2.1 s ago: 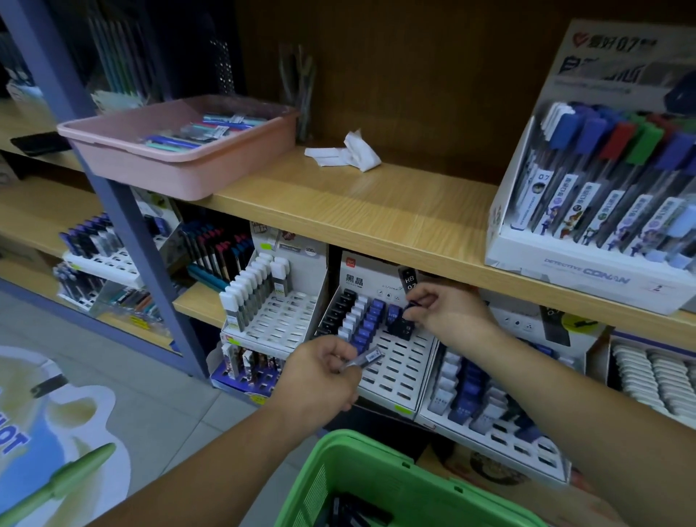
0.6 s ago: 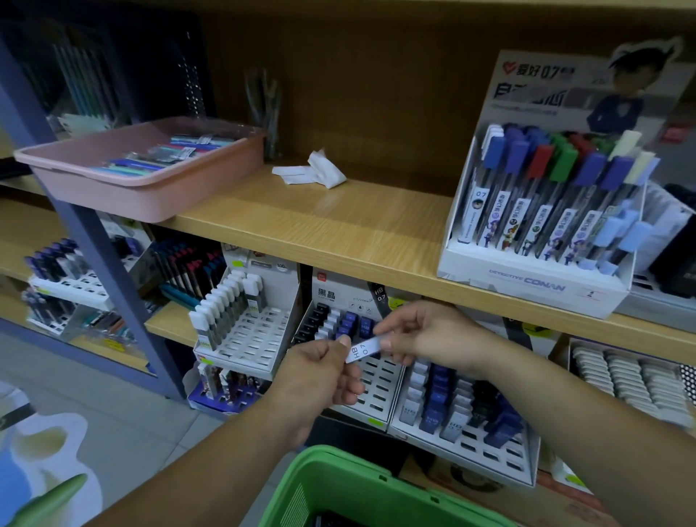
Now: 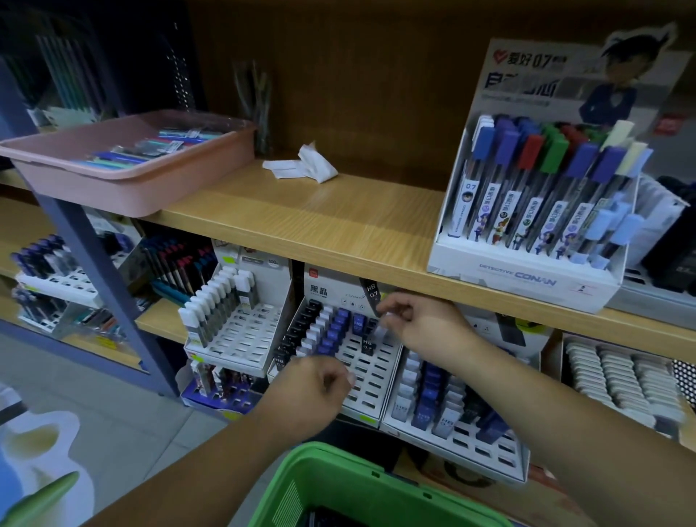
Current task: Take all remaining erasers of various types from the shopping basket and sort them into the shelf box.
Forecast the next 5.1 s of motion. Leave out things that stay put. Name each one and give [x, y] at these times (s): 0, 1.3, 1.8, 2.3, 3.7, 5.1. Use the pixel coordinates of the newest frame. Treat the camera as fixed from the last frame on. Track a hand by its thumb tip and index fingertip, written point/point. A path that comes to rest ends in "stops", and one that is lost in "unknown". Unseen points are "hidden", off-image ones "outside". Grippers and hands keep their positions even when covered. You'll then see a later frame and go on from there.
left hand: [351, 372]/[345, 392] [341, 390]/[340, 382] [342, 390]/[341, 382] [343, 417]/[341, 398] outside outside
right hand: [381, 315]/[373, 309] [387, 323]/[392, 327] [374, 329]/[388, 331] [354, 370]/[375, 372] outside outside

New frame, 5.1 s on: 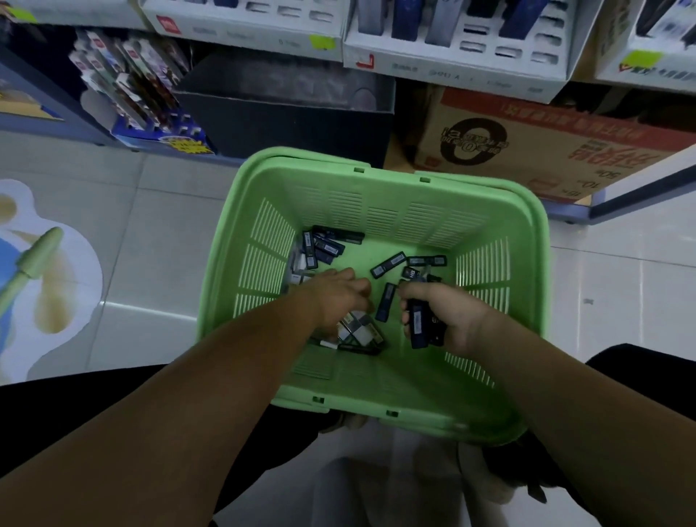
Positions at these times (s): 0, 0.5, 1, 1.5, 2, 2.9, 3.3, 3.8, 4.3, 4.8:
bunch of dark blue and black refill cases: [423, 323] [427, 321] [424, 319] [429, 319] [417, 293] [427, 263] [424, 206] outside outside outside
white-capped refill case: hidden hidden hidden hidden [359, 311] [367, 261] [329, 163] outside outside outside
white-capped refill case: hidden hidden hidden hidden hidden [398, 250] [394, 187] outside outside outside
left hand: [336, 331]/[370, 304] [341, 343]/[356, 307] [343, 344]/[347, 316] [350, 345]/[347, 331] [350, 323]/[348, 318] [352, 274]/[343, 269] [327, 187]/[310, 211] outside outside outside
right hand: [395, 297]/[399, 304] [388, 295]/[393, 297] [388, 299]/[386, 289] [397, 301]/[396, 296] [397, 305]/[396, 287] [392, 252]/[396, 251] [372, 191]/[368, 193] outside outside outside

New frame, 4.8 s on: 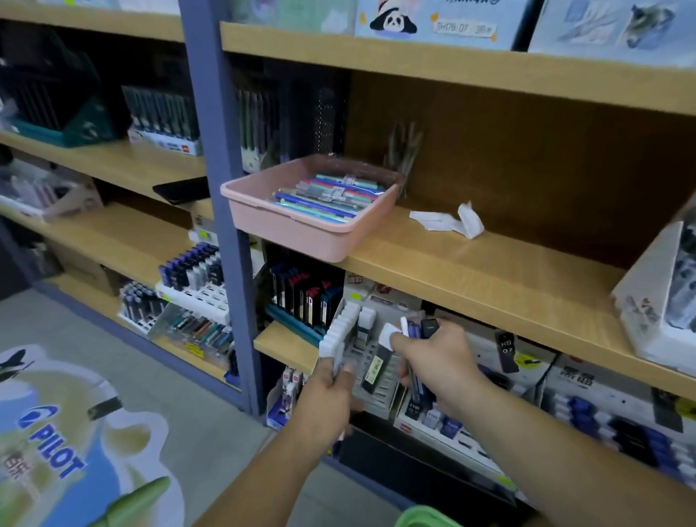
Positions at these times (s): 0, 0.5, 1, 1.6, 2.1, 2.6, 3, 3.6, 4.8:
bunch of dark blue and black refill cases: [420, 364] [420, 365] [415, 345] [383, 310] [369, 319] [378, 348] [412, 366] [413, 387] [378, 319]
white-capped refill case: [378, 359] [383, 351] [379, 348] [363, 323] [358, 324] [361, 326] stops
white-capped refill case: hidden hidden hidden hidden [341, 393] [344, 383] [360, 374] [372, 372] [360, 332]
white-capped refill case: [407, 342] [405, 350] [403, 336] hidden hidden [361, 342] [396, 353] [397, 381] hidden
light gray lead refill case: [337, 360] [350, 362] [339, 362] [329, 371] [330, 359] [330, 352] [325, 352] [322, 349] [340, 377]
left hand: [349, 361]/[355, 368] [360, 361]/[372, 372] [348, 361]/[354, 370] [340, 370]/[350, 373] [337, 367]/[346, 370] [342, 353]/[353, 358] [336, 357]/[345, 369] [334, 350]/[346, 362] [346, 377]/[346, 385]
right hand: [395, 341]/[399, 342] [385, 356]/[385, 338] [388, 334]/[391, 322] [368, 317]/[374, 317] [365, 326]/[366, 321] [344, 350]/[351, 339] [379, 360]/[383, 350] [375, 378]/[382, 375] [366, 326]/[370, 322]

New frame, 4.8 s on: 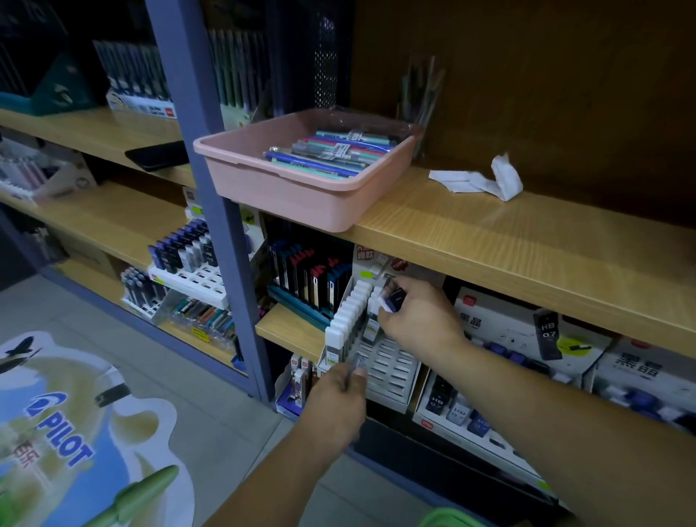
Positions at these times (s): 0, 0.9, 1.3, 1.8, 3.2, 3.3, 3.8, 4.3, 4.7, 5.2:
bunch of dark blue and black refill cases: [395, 300] [383, 312] [429, 382] [438, 403] [381, 309] [379, 307] [413, 346] [447, 394] [492, 439] outside
white-capped refill case: hidden hidden [404, 369] [408, 373] [368, 328] stops
white-capped refill case: hidden hidden hidden hidden hidden hidden hidden hidden [499, 444] [602, 522]
light gray lead refill case: [351, 366] [348, 366] [350, 366] [361, 385] [342, 363] [346, 367] [374, 390] [407, 418] [427, 456] [521, 457]
left hand: [359, 366]/[359, 374] [361, 362]/[363, 369] [359, 384]/[357, 361] [412, 401]/[389, 403] [349, 350]/[367, 372] [350, 349]/[367, 372] [387, 358]/[379, 385] [438, 410]/[432, 436] [468, 493]/[439, 501] [587, 478]/[580, 482]
right hand: [381, 308]/[386, 303] [377, 327]/[380, 326] [377, 346]/[382, 362] [401, 357]/[398, 339] [365, 318]/[372, 316] [366, 318]/[371, 314] [375, 311]/[378, 309] [428, 347]/[422, 340] [469, 426]/[455, 387] outside

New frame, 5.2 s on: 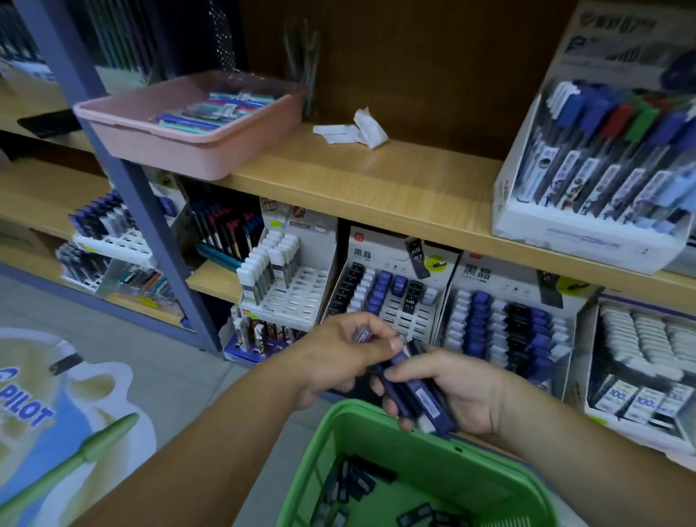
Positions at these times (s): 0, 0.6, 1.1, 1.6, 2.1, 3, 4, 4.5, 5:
bunch of dark blue and black refill cases: [415, 391] [398, 393] [398, 387] [414, 365] [386, 325] [290, 249] [331, 305] [412, 356] [430, 366]
white-capped refill case: [405, 364] [364, 333] [362, 325] [364, 324] [343, 314] [284, 273] [276, 275] stops
light gray lead refill case: [361, 335] [324, 311] [336, 318] [309, 316] [292, 325] [259, 314] [268, 297] [368, 338] [372, 343]
left hand: [402, 341]/[398, 344] [344, 305]/[348, 312] [356, 312]/[367, 306] [328, 313]/[332, 309] [316, 324]/[318, 323] [265, 303]/[268, 294] [278, 314]/[287, 308] [423, 416]/[385, 308] [423, 387]/[399, 326]
right hand: [378, 386]/[373, 392] [359, 398]/[341, 386] [357, 344]/[352, 369] [377, 339]/[377, 336] [358, 309]/[358, 267] [281, 254]/[279, 241] [292, 310]/[292, 312] [379, 323]/[380, 333] [390, 356]/[402, 363]

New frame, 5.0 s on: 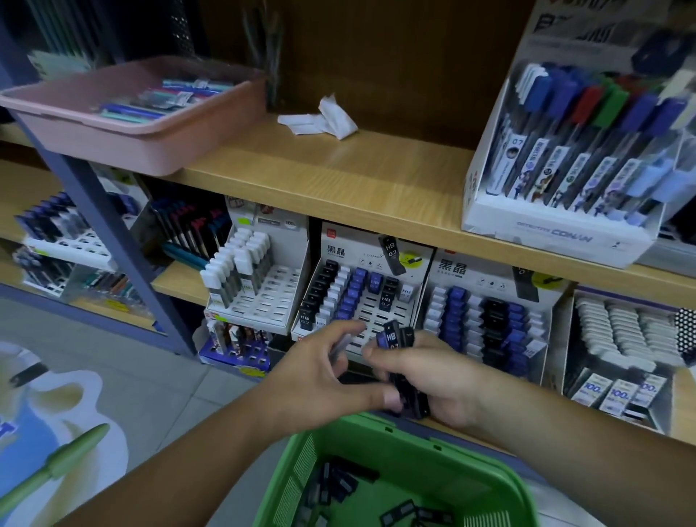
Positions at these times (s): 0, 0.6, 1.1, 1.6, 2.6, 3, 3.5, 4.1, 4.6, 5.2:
bunch of dark blue and black refill cases: [402, 367] [397, 336] [402, 343] [422, 313] [414, 287] [410, 281] [412, 281] [395, 293] [418, 341] [413, 337]
light gray lead refill case: [340, 346] [353, 344] [350, 339] [388, 343] [406, 305] [402, 305] [400, 304] hidden hidden hidden
black lead refill case: hidden hidden hidden hidden hidden hidden hidden hidden [390, 311] [360, 316]
left hand: [393, 391]/[371, 326] [359, 361]/[349, 337] [352, 329]/[347, 347] [380, 341]/[386, 348] [335, 368]/[346, 377] [348, 370]/[352, 373] [350, 364]/[353, 356] [348, 322]/[357, 321] [390, 310]/[394, 303] [355, 301]/[343, 290]
right hand: [360, 358]/[373, 366] [363, 339]/[365, 329] [366, 348]/[376, 356] [393, 323]/[395, 317] [414, 294]/[412, 278] [402, 293]/[401, 275] [401, 296]/[408, 289] [375, 320]/[381, 313] [370, 359]/[377, 348] [359, 345]/[377, 337]

